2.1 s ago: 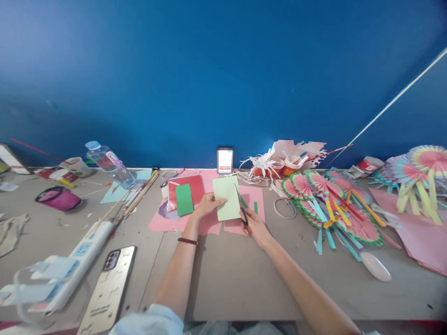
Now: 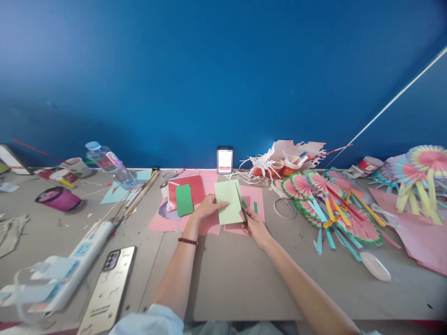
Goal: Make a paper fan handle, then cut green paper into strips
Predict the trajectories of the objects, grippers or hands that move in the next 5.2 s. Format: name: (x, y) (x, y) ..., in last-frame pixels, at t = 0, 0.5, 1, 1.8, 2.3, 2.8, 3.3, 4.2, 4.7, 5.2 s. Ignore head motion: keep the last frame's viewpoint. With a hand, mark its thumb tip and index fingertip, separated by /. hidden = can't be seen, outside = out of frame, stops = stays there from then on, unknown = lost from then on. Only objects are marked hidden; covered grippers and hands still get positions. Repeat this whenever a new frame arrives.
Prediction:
light green paper sheet: (228, 202) (229, 202) (229, 204) (229, 205) (229, 204) (230, 206) (230, 207) (194, 183) (190, 181) (197, 181)
black scissors: (243, 213) (243, 213) (243, 213) (244, 213) (244, 213) (244, 213) (244, 214) (247, 207) stops
left hand: (229, 204)/(228, 203) (229, 205)/(229, 203) (230, 206)/(229, 206) (230, 207)/(229, 208) (230, 208)/(230, 206) (230, 209)/(230, 208) (230, 209)/(229, 208) (195, 186)/(192, 185) (198, 184)/(190, 184) (194, 191)/(192, 185)

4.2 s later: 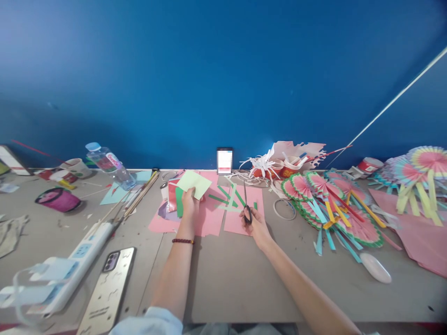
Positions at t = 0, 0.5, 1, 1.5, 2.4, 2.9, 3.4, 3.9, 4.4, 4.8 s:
black scissors: (247, 208) (251, 210) (249, 209) (248, 209) (246, 211) (245, 209) (246, 209) (244, 211) (236, 214) (226, 209)
light green paper strip: (231, 196) (231, 196) (231, 196) (231, 196) (231, 196) (233, 194) (236, 187) (209, 188) (195, 173) (205, 194)
left hand: (195, 187)/(192, 186) (198, 185)/(190, 184) (194, 192)/(192, 186) (210, 193)/(210, 182) (233, 207)/(238, 206) (229, 201)/(236, 199) (228, 196)/(229, 192) (206, 185)/(204, 182) (204, 192)/(205, 182) (207, 193)/(210, 188)
right hand: (245, 208)/(243, 216) (246, 209)/(250, 214) (244, 208)/(247, 214) (242, 208)/(247, 215) (241, 209)/(247, 217) (240, 210)/(247, 217) (243, 211)/(246, 216) (243, 212)/(248, 219) (237, 219)/(242, 224) (226, 212)/(233, 217)

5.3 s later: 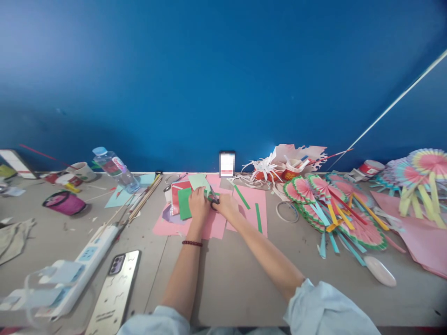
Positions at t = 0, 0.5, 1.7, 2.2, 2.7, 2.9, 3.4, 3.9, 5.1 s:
roll of double-sided tape: (287, 212) (287, 212) (287, 212) (285, 210) (261, 200) (251, 207) (251, 209) (253, 210) (254, 228)
dark green paper strip: (258, 218) (258, 218) (256, 225) (255, 230) (246, 236) (247, 229) (261, 236) hidden (259, 231)
left hand: (203, 197)/(207, 188) (208, 195)/(212, 190) (254, 213)/(252, 209) (245, 203)/(242, 208) (242, 201)/(240, 207) (238, 196)/(239, 202) (245, 222)/(249, 223) (247, 227)/(253, 227) (235, 213)/(239, 217)
right hand: (214, 204)/(218, 205) (236, 202)/(236, 203) (252, 207)/(251, 201) (278, 215)/(282, 217) (262, 205)/(264, 207) (256, 212)/(257, 214) (251, 217)/(254, 218) (251, 217)/(253, 216) (247, 222)/(248, 223)

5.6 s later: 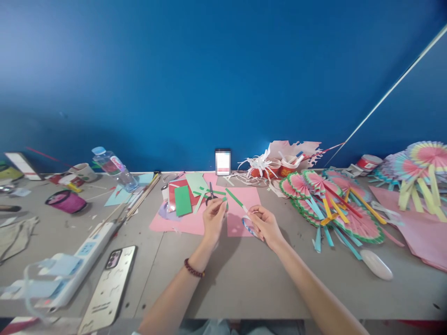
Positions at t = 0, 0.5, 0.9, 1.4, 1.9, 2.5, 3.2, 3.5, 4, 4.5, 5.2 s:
dark green paper strip: (233, 207) (238, 207) (242, 209) (243, 212) (245, 208) (245, 210) (247, 208) (243, 212) stops

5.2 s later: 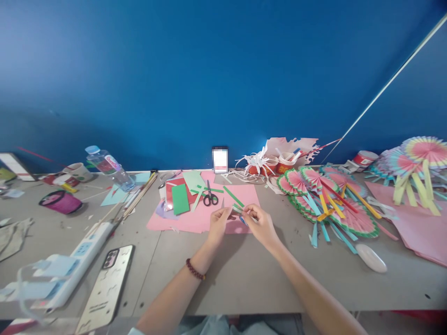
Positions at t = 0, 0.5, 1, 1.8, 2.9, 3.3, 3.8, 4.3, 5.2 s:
dark green paper strip: (237, 208) (240, 206) (239, 210) (243, 206) (241, 203) (241, 203) (241, 203) (239, 204) (247, 203)

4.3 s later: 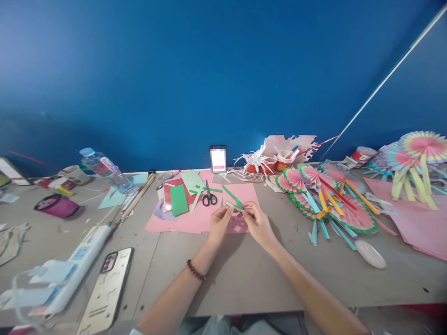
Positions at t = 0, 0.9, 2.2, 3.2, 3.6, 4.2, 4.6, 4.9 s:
left hand: (234, 207)/(237, 213) (238, 210)/(240, 213) stops

